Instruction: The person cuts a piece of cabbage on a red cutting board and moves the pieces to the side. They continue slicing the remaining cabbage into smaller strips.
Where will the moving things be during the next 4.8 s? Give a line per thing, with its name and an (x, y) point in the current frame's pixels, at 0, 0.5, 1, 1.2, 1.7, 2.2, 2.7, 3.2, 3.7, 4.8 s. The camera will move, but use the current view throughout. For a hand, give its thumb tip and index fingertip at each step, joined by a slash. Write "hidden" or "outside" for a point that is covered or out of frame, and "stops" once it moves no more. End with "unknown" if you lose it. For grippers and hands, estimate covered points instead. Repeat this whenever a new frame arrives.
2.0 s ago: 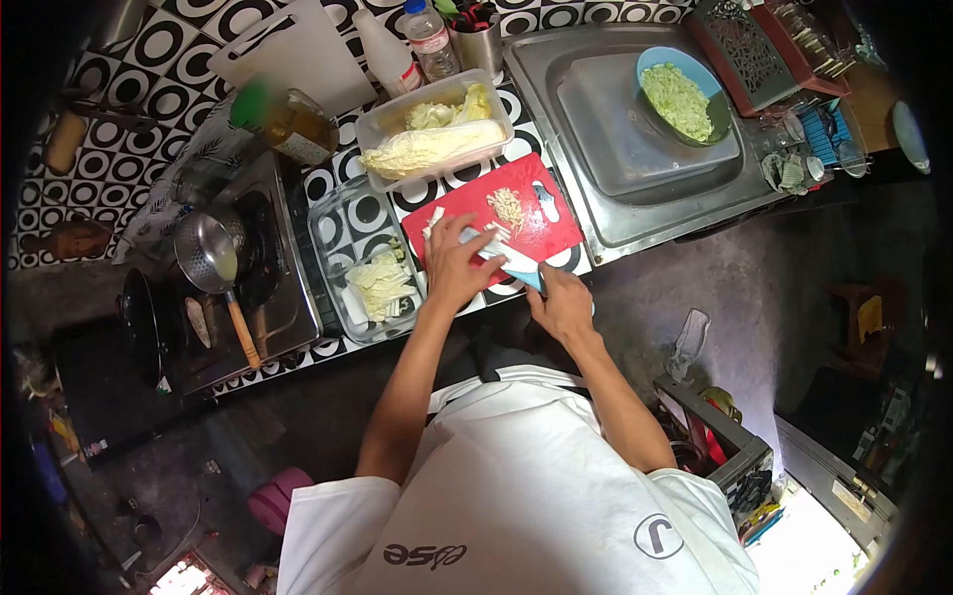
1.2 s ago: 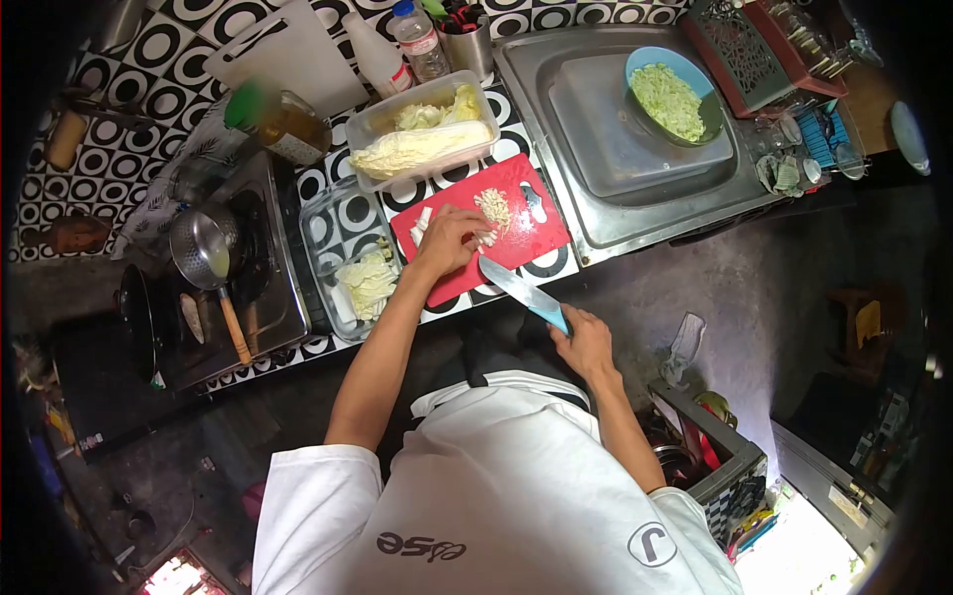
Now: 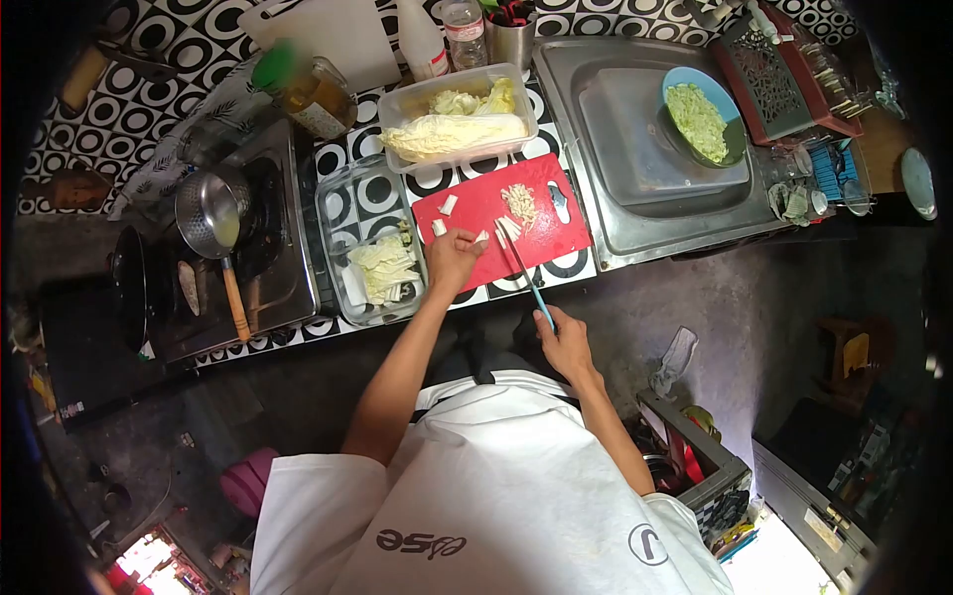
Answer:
knife with light blue handle: (529, 280) (506, 271) (506, 272) (501, 266) (500, 257) (502, 261) (503, 267) (514, 267) (502, 269) (497, 262)
right hand: (538, 312)/(540, 315) (521, 307)/(527, 309) (521, 317)/(535, 311) (519, 311)/(532, 305) (518, 297)/(531, 299) (525, 293)/(538, 297) (524, 298)/(536, 304) (529, 302)/(542, 307) (519, 305)/(531, 310) (511, 298)/(522, 303)

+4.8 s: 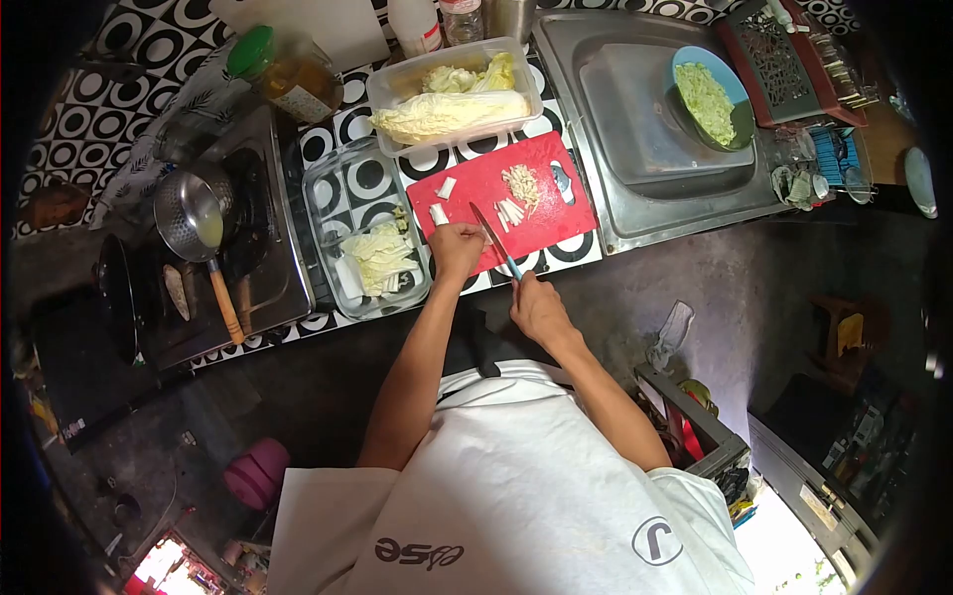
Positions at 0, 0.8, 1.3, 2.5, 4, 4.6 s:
flared white cabbage stem piece: (447, 187) (447, 187) (447, 187) (483, 224) stops
left hand: (478, 233)/(480, 231) (481, 235)/(480, 231) (459, 219)/(458, 207) (484, 229)/(474, 217) stops

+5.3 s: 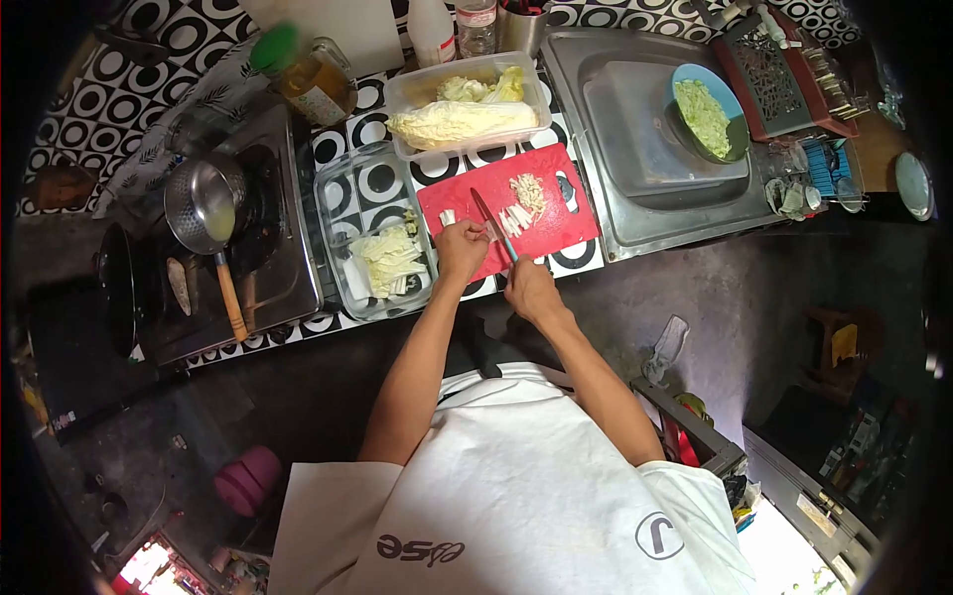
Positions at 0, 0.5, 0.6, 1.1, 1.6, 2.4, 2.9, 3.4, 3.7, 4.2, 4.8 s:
knife with light blue handle: (497, 231) (493, 236) (492, 236) (498, 246) (503, 237) (546, 261) (553, 262) (547, 268) (548, 275) (549, 276) (542, 266)
thick white cabbage stem piece: (447, 217) (447, 217) (447, 217) (447, 217) (447, 217) (447, 217) (447, 217) (447, 217) (447, 216) (447, 214) (476, 231)
left hand: (485, 235)/(483, 228) (483, 237)/(482, 229) (482, 237)/(481, 229) (485, 237)/(483, 228) (492, 234)/(486, 226) (520, 239)/(520, 232) (523, 220)/(518, 210) (521, 240)/(520, 236) (520, 214)/(515, 207) (458, 211)/(451, 199) (486, 244)/(471, 215)
right hand: (513, 274)/(522, 271) (506, 285)/(518, 279) (505, 282)/(516, 280) (510, 285)/(523, 287) (518, 277)/(531, 279) (564, 283)/(573, 270) (579, 290)/(587, 276) (575, 293)/(581, 273) (578, 305)/(585, 284) (573, 309)/(581, 292) (558, 304)/(562, 301)

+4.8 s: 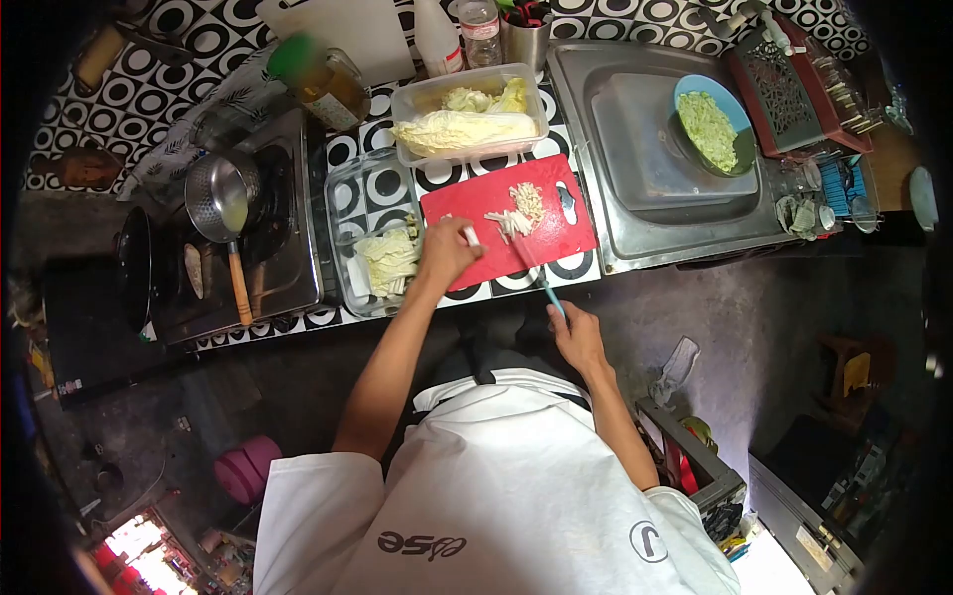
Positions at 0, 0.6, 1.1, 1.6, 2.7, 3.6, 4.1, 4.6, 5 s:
knife with light blue handle: (535, 274) (511, 274) (508, 268) (507, 268) (503, 258) (493, 256) (498, 243) (510, 249) (505, 256)
thick white cabbage stem piece: (472, 237) (489, 253) (489, 249) (489, 248) (487, 247) (482, 249) (483, 247) hidden hidden
left hand: (481, 250)/(468, 221) (486, 253)/(478, 244) (482, 245)/(479, 240) (478, 247)/(477, 244) (479, 249)/(476, 243) (476, 247)/(477, 244) (480, 245)/(477, 242) (469, 233)/(469, 221) (445, 239)/(447, 215)
right hand: (548, 312)/(553, 310) (530, 305)/(533, 305) (528, 304)/(536, 312) (525, 302)/(536, 311) (521, 301)/(533, 298) (513, 302)/(523, 293) (513, 278)/(528, 280) (525, 282)/(534, 288) (525, 290)/(532, 293)

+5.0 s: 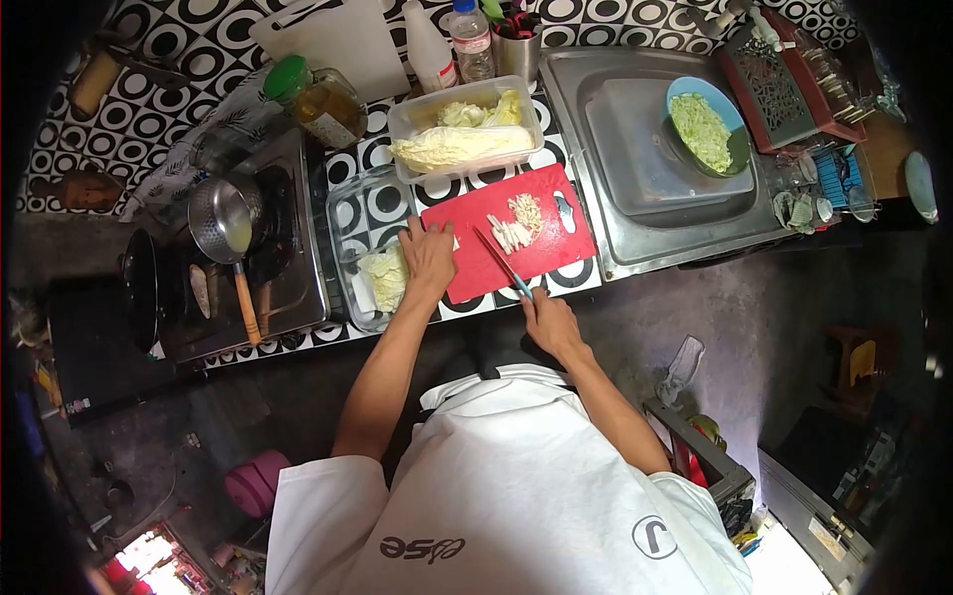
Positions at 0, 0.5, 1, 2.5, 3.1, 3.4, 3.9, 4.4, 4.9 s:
knife with light blue handle: (506, 268) (506, 267) (506, 266) (488, 249) (497, 257) (496, 261) stops
flat white cabbage stem piece: (453, 241) (452, 240) (461, 249) (484, 259) stops
left hand: (446, 253)/(448, 229) (452, 259)/(447, 235) (467, 263)/(455, 238) (488, 262)/(482, 251) (490, 262)/(482, 248) (489, 264)/(481, 252) stops

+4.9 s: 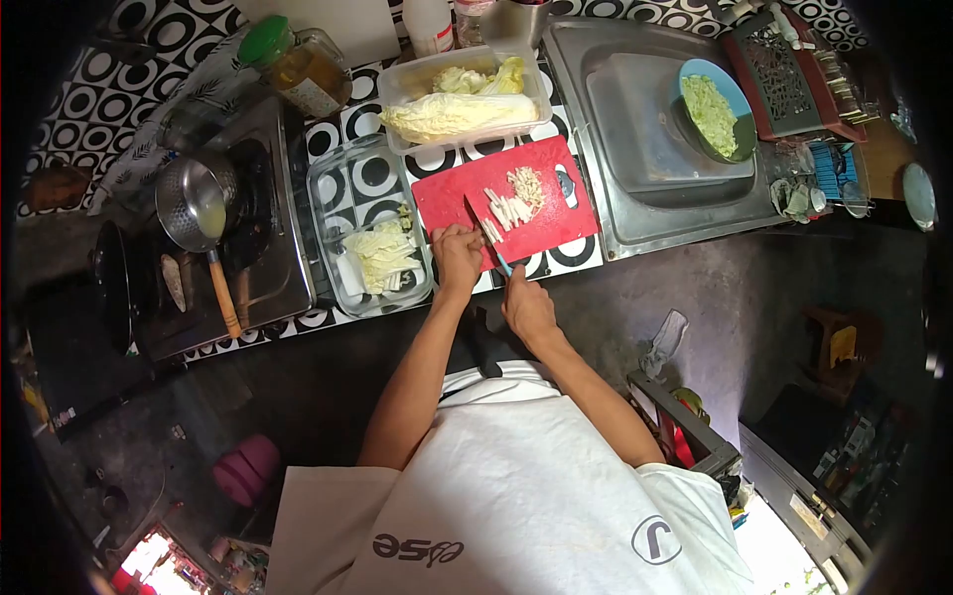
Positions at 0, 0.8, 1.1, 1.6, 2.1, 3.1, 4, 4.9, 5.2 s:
knife with light blue handle: (490, 242) (491, 239) (488, 241) (492, 236) (491, 237) (485, 226) (580, 225) (545, 240) (533, 231)
bunch of sliced cabbage strips: (508, 210) (508, 210) (508, 210) (508, 210) (508, 210) (508, 210) (506, 206) (494, 208) (484, 208)
left hand: (479, 240)/(479, 229) (482, 240)/(480, 229) (479, 240)/(478, 229) (483, 239)/(479, 228) (482, 240)/(479, 228) (479, 239)/(478, 232) (530, 211)/(482, 188) (516, 214)/(477, 190) (503, 220)/(472, 190)
right hand: (507, 288)/(519, 284) (511, 285)/(522, 279) (508, 291)/(519, 283) (511, 280)/(523, 276) (508, 282)/(520, 279) (509, 277)/(517, 266) (588, 264)/(587, 272) (566, 274)/(569, 273) (553, 270)/(559, 270)

